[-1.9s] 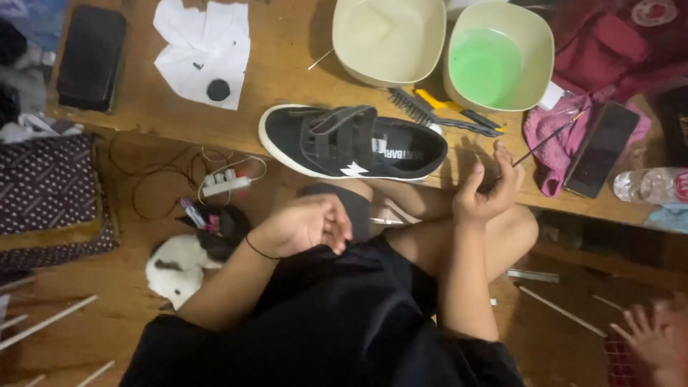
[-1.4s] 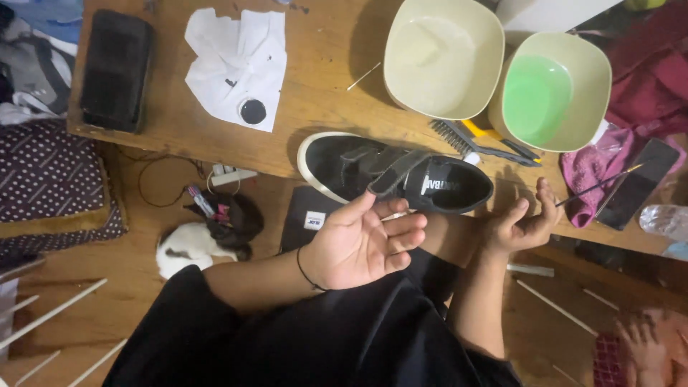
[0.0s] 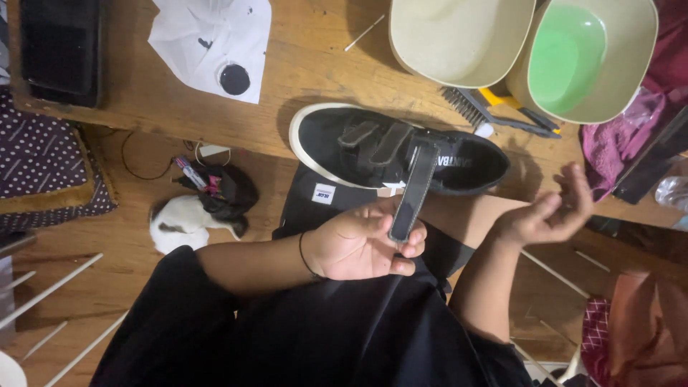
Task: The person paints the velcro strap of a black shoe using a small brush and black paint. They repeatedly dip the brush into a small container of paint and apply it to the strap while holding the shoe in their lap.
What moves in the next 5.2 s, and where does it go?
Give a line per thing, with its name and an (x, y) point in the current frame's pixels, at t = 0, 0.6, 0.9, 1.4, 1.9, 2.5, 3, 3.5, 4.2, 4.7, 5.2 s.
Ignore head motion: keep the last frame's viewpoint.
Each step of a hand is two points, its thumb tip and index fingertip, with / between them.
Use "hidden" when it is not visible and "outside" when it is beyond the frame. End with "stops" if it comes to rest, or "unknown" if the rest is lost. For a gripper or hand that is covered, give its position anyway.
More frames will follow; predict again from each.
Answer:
black velcro-strap shoe: (398, 153) (402, 163) (401, 165) (404, 173) (404, 173) (403, 177) (406, 176) (395, 157) (390, 154) (400, 149) (404, 165)
thin black paintbrush: hidden (512, 334) outside outside (572, 337) (560, 257) (539, 131) (385, 107) (222, 83) hidden hidden
small round container of black paint: (233, 78) (233, 78) (233, 78) (233, 78) (233, 78) (233, 78) (233, 78) (233, 78) (241, 80) (391, 118) (588, 167)
left hand: (389, 224)/(408, 218) (391, 267)/(409, 262) (384, 269)/(403, 254) (383, 277)/(400, 263) (380, 274)/(381, 267) (370, 282)/(373, 275) (372, 288)/(373, 282) (373, 272)/(379, 261) (370, 269)/(377, 260) (373, 267)/(379, 255) (376, 274)/(381, 278)
right hand: (560, 195)/(574, 182) outside outside outside (518, 377)/(538, 353) (606, 293)/(583, 271) (590, 151)/(569, 135) (257, 92)/(236, 89) (257, 80)/(239, 74) unknown

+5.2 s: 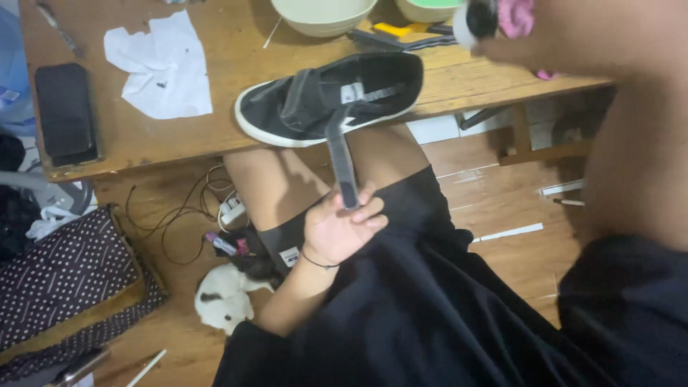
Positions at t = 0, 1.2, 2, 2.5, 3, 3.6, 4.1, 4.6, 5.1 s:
black velcro-strap shoe: (328, 99) (357, 97) (343, 92) (331, 99) (333, 93) (317, 117) (315, 120) stops
thin black paintbrush: hidden (563, 65) (527, 67) (523, 68) (531, 59) (544, 49) (415, 106) (389, 114) (381, 114)
small round container of black paint: (475, 22) (457, 82) (457, 82) (457, 82) (457, 82) (457, 82) (457, 82) hidden hidden
left hand: (341, 199)/(345, 199) (382, 190)/(390, 174) (355, 199)/(358, 177) (343, 205)/(346, 190) (355, 187)/(359, 175) (363, 202)/(358, 186) (360, 206)/(355, 180) stops
right hand: (481, 64)/(494, 15) (624, 55)/(583, 64) (527, 63)/(547, 64) (520, 65)/(543, 66) (544, 51)/(567, 49) (614, 37)/(587, 12) (424, 82)/(422, 65) (386, 108)/(396, 83) (377, 110)/(387, 90)

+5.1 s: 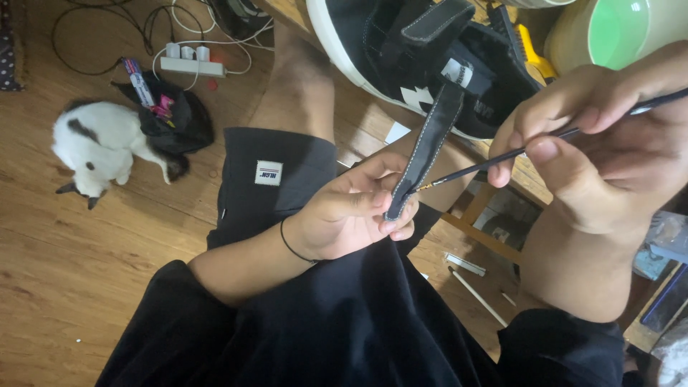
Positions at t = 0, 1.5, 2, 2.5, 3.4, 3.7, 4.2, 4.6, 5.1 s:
thin black paintbrush: (548, 140) (571, 144) (573, 147) (571, 148) (578, 144) (581, 149) (584, 139) (579, 149) (580, 145)
right hand: (542, 130)/(603, 123) (559, 138)/(628, 129) (545, 144)/(610, 132) (558, 142)/(625, 133) (558, 139)/(628, 131) (565, 142)/(633, 134) (553, 138)/(623, 130) (558, 144)/(622, 135) (560, 137)/(625, 136)

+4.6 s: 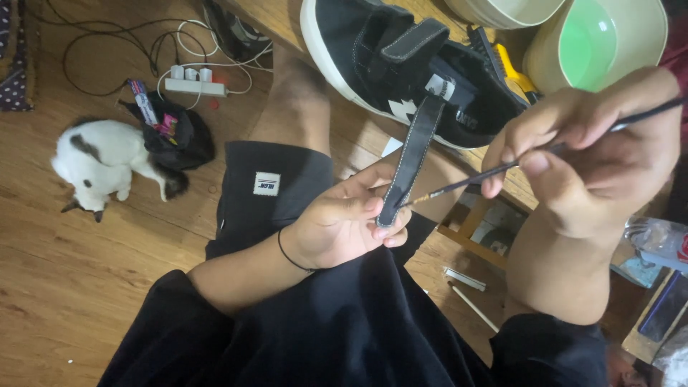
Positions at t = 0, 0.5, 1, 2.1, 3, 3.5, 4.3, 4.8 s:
black velcro-strap shoe: (413, 75) (413, 74) (414, 74) (417, 72) (455, 68) (454, 64) (451, 68) (437, 75)
thin black paintbrush: (545, 151) (547, 147) (545, 152) (550, 152) (584, 199) (582, 192) (579, 193) (608, 180)
left hand: (380, 209)/(398, 179) (381, 209)/(399, 179) (382, 208)/(401, 179) (381, 209)/(409, 173) (397, 197)/(421, 177) (401, 196)/(425, 174) (397, 202)/(426, 179) (392, 208)/(402, 171)
right hand: (527, 147)/(580, 137) (529, 141)/(583, 138) (519, 150)/(571, 142) (520, 148)/(571, 142) (595, 195)/(607, 215) (590, 188)/(602, 206) (589, 190)/(605, 207) (648, 188)/(657, 187)

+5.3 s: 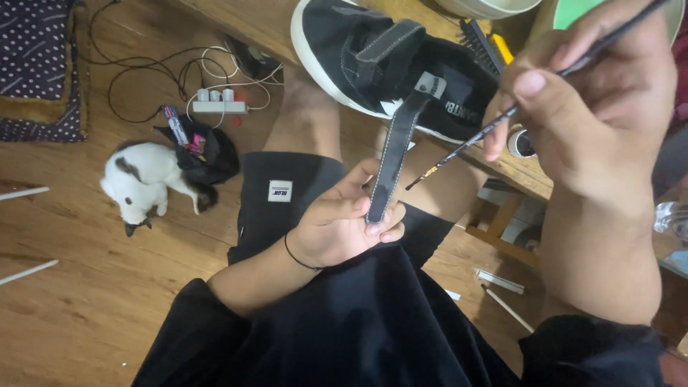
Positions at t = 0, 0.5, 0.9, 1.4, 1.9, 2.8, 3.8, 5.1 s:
black velcro-strap shoe: (399, 72) (395, 70) (396, 68) (397, 69) (397, 69) (398, 69) (400, 70) (429, 79)
thin black paintbrush: (537, 91) (522, 78) (539, 99) (530, 113) (543, 111) (528, 139) (539, 150) (593, 181)
left hand: (370, 206)/(381, 176) (369, 205)/(384, 175) (369, 207)/(382, 176) (368, 208)/(382, 175) (369, 208)/(384, 177) (368, 208)/(383, 180) (367, 207)/(382, 178) (357, 198)/(377, 185)
right hand: (523, 74)/(567, 65) (490, 68)/(532, 61) (497, 92)/(539, 85) (501, 101)/(545, 92) (504, 109)/(549, 102) (498, 129)/(540, 125) (507, 136)/(548, 134) (617, 176)/(624, 189)

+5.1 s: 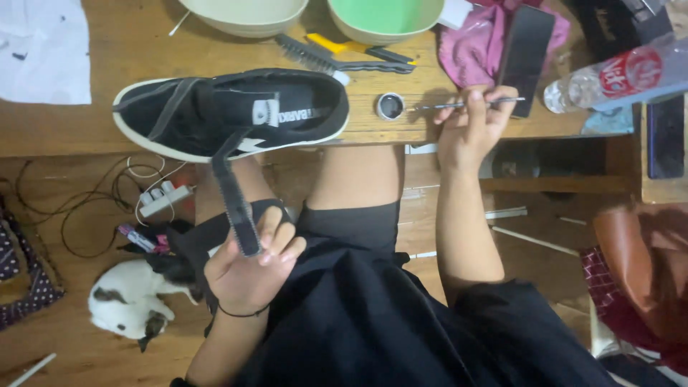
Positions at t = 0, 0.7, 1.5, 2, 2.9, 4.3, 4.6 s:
black velcro-strap shoe: (231, 114) (236, 112) (229, 110) (228, 110) (228, 112) (206, 126) (200, 129)
thin black paintbrush: (464, 104) (459, 95) (464, 97) (452, 102) (447, 102) (467, 93) (462, 93)
right hand: (478, 90)/(492, 97) (475, 91)/(487, 92) (477, 93)/(494, 96) (462, 93)/(482, 99) (455, 93)/(470, 102) (488, 80)/(501, 94) (484, 77)/(507, 66)

